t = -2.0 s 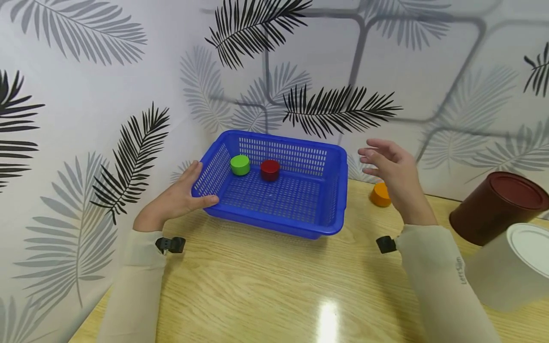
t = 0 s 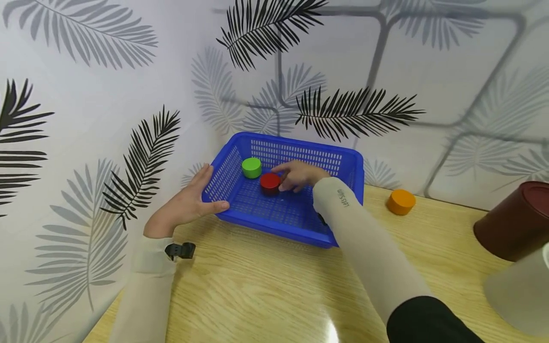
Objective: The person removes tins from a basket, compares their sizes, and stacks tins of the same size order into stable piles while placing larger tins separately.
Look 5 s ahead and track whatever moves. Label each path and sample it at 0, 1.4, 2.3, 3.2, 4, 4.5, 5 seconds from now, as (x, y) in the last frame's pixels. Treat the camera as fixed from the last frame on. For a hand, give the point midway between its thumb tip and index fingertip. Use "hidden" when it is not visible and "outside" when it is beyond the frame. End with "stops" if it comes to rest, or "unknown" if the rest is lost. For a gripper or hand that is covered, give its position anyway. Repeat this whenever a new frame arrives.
small red round tin: (270, 184) (266, 156) (298, 132) (371, 142) (409, 183) (406, 189) (406, 190)
right hand: (277, 180) (269, 156) (295, 134) (360, 141) (398, 181) (397, 186) (397, 188)

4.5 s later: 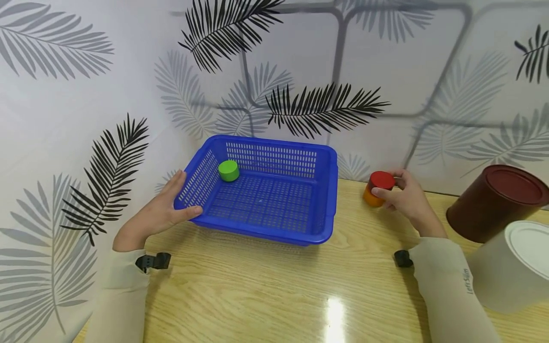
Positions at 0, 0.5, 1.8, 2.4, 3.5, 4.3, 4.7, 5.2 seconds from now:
small green round tin: (228, 171) (228, 171) (228, 171) (228, 171) (228, 171) (221, 183) (224, 179) (223, 159)
right hand: (373, 181) (373, 183) (347, 138) (280, 125) (234, 166) (228, 181) (228, 180) (227, 160)

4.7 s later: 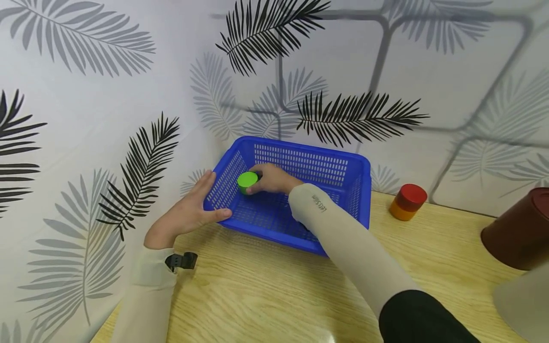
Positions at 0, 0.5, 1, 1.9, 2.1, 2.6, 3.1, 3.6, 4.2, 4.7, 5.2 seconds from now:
small green round tin: (248, 182) (251, 163) (276, 144) (352, 148) (377, 151) (427, 167) (425, 180) (420, 184) stops
right hand: (251, 183) (253, 163) (274, 142) (342, 146) (366, 148) (412, 165) (412, 176) (409, 181) (409, 182) (409, 183) (412, 199)

